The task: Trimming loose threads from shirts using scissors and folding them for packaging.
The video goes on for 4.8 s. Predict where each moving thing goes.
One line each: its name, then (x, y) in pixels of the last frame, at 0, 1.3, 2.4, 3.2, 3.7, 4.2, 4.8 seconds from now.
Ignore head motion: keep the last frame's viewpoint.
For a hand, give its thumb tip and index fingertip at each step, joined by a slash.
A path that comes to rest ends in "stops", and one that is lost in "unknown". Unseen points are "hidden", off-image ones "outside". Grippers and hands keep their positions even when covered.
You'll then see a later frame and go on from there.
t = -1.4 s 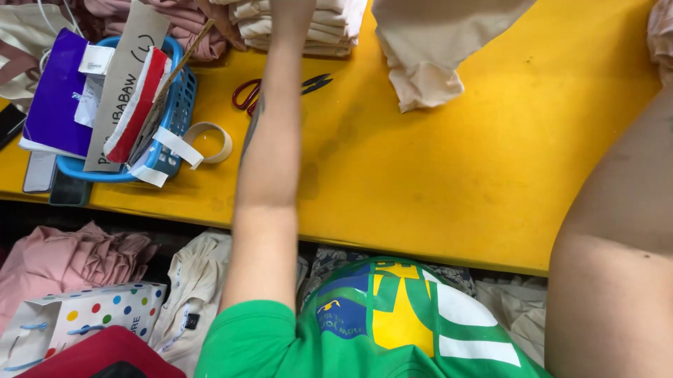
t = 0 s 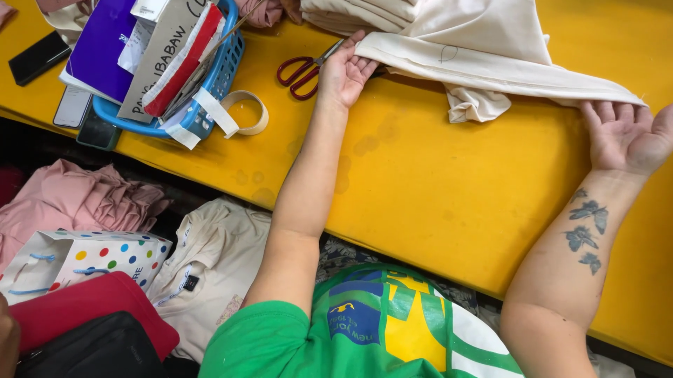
cream shirt: (486, 55) (489, 54) (488, 51) (496, 46) (492, 43) stops
red-handled scissors: (310, 69) (310, 69) (310, 69) (310, 69) (310, 69) (319, 60) (369, 75)
black thread snips: (379, 71) hidden hidden (411, 78) (410, 85) (350, 57) (350, 57)
left hand: (354, 47)/(361, 32) (369, 50)/(376, 38) (387, 65)/(386, 47) (426, 90)/(418, 94) (426, 91)/(423, 80) (313, 74)/(304, 62) (365, 91)/(361, 84)
right hand: outside/(641, 93) (444, 69)/(430, 69) (458, 71)/(455, 69) (453, 68)/(456, 61) (467, 68)/(478, 50) (449, 74)/(451, 61) (442, 73)/(452, 61)

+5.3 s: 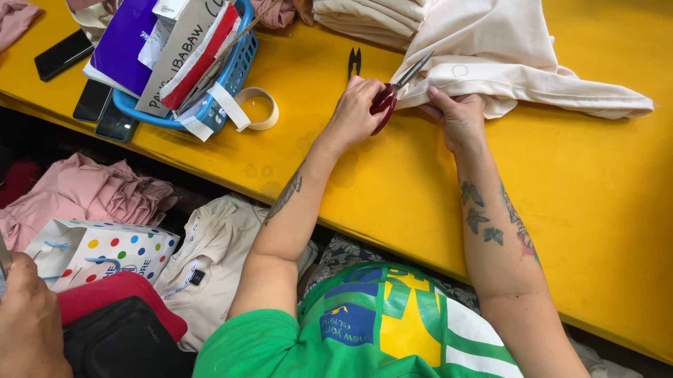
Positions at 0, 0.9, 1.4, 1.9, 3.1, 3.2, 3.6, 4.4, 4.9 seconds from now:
red-handled scissors: (394, 90) (401, 91) (403, 89) (400, 88) (400, 90) (399, 91) (404, 87) (409, 87) (414, 83)
left hand: (390, 110)/(388, 95) (379, 101)/(391, 83) (383, 104)/(393, 80) (375, 100)/(387, 82) (376, 102)/(390, 83) (376, 102)/(389, 84) (383, 104)/(394, 80) (385, 102)/(397, 80) (388, 99)/(403, 79)
right hand: (426, 87)/(435, 79) (432, 93)/(434, 83) (437, 90)/(435, 83) (440, 87)/(437, 80) (443, 85)/(442, 76) (445, 84)/(445, 74) (444, 85)/(445, 76) (443, 86)/(446, 76) (462, 76)/(466, 67)

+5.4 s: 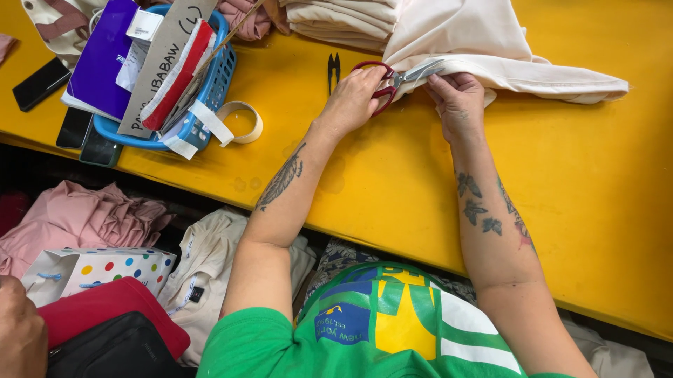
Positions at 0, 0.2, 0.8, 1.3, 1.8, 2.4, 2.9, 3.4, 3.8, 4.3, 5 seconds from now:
cream shirt: (469, 44) (469, 45) (468, 44) (468, 45) (469, 45) (468, 45) (467, 45) (466, 47) (464, 47) (465, 48) (475, 66)
red-handled scissors: (394, 80) (393, 81) (388, 78) (398, 76) (399, 79) (396, 74) (390, 78) (385, 91) (381, 92) (382, 91) (380, 74)
left hand: (373, 98)/(385, 75) (372, 98)/(385, 77) (370, 98)/(380, 75) (374, 95)/(387, 73) (375, 95)/(390, 72) (386, 90)/(389, 77) (380, 97)/(387, 72) (370, 107)/(379, 85) (363, 110)/(373, 83) (365, 108)/(374, 86) (385, 93)/(379, 81)
right hand: (430, 76)/(434, 67) (430, 77)/(433, 65) (443, 69)/(442, 63) (432, 76)/(436, 66) (431, 79)/(435, 67) (435, 75)/(438, 64) (476, 59)/(476, 54) (418, 88)/(417, 80) (418, 88)/(417, 79) (417, 87)/(417, 78) (398, 88)/(379, 98)

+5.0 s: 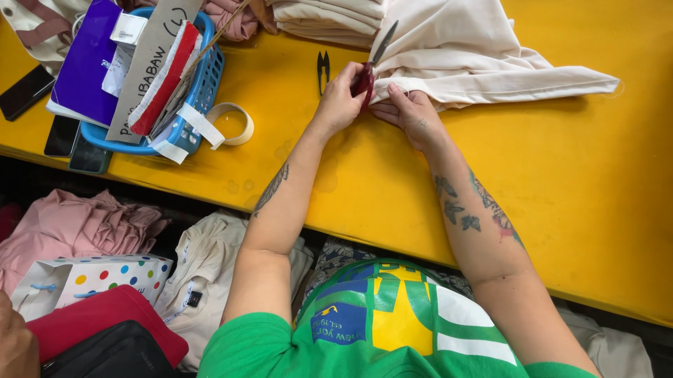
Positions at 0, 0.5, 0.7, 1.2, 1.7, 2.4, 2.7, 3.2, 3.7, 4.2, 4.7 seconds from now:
cream shirt: (463, 58) (455, 64) (444, 77) (445, 76) (448, 80) (421, 81) (429, 83) (440, 87) (418, 127) (422, 112) (419, 114)
red-handled scissors: (369, 69) (340, 61) (319, 74) (301, 82) stops
left hand: (375, 89)/(369, 76) (339, 81)/(335, 62) (316, 87)/(309, 72) (351, 85)/(353, 77) (364, 83)/(369, 80) (295, 55)/(295, 51) (293, 53)/(294, 50) (323, 83)/(346, 84) (421, 94)/(414, 64) (427, 84)/(428, 76) (390, 107)/(394, 103)
right hand: (388, 83)/(369, 93) (374, 107)/(361, 122) (362, 141)/(346, 136) (578, 50)/(578, 62) (564, 47)/(564, 36) (471, 91)/(488, 80) (542, 70)/(548, 66) (518, 96)/(518, 66) (478, 64)/(477, 77) (455, 81)/(445, 81) (410, 82)/(437, 67)

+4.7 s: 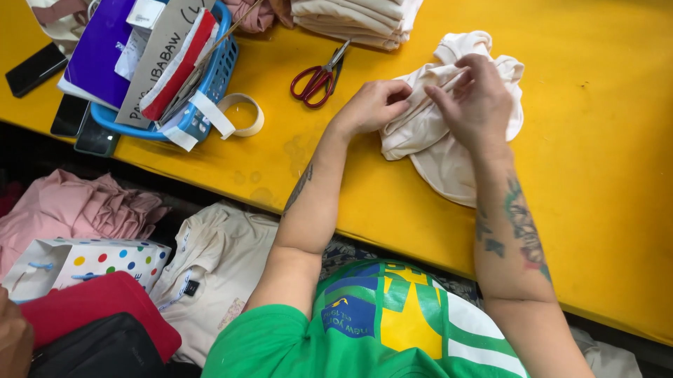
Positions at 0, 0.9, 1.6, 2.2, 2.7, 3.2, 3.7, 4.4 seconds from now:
red-handled scissors: (322, 77) (322, 77) (322, 77) (336, 59) (327, 83) (415, 86) stops
left hand: (411, 108)/(414, 104) (396, 68)/(394, 57) (441, 88)/(441, 66) (340, 79)/(331, 64) (327, 99)/(316, 95) (397, 107)/(405, 75) stops
right hand: (433, 83)/(462, 70) (509, 56)/(498, 51) (472, 71)/(467, 63) (482, 66)/(480, 68) (460, 67)/(468, 60) (460, 67)/(465, 65) (454, 68)/(463, 68) (463, 64)/(467, 61)

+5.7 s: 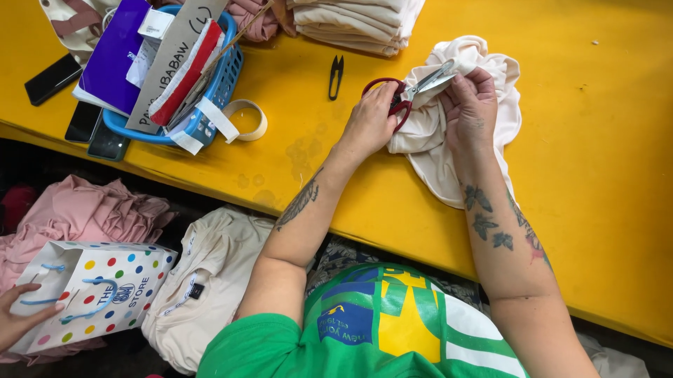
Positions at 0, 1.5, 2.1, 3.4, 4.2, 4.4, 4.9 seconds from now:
cream shirt: (444, 116) (444, 116) (444, 116) (459, 127) (444, 127) (440, 127) (444, 120)
red-handled scissors: (408, 92) (415, 86) (418, 90) (303, 97) stops
left hand: (391, 114)/(399, 86) (396, 109)/(407, 84) (405, 109)/(409, 93) (422, 84)/(427, 64) (403, 61)/(400, 27) (428, 66)/(425, 51) (441, 82)/(452, 77)
right hand: (455, 75)/(467, 72) (457, 73)/(482, 57) (455, 72)/(480, 57) (472, 80)/(483, 80) unknown

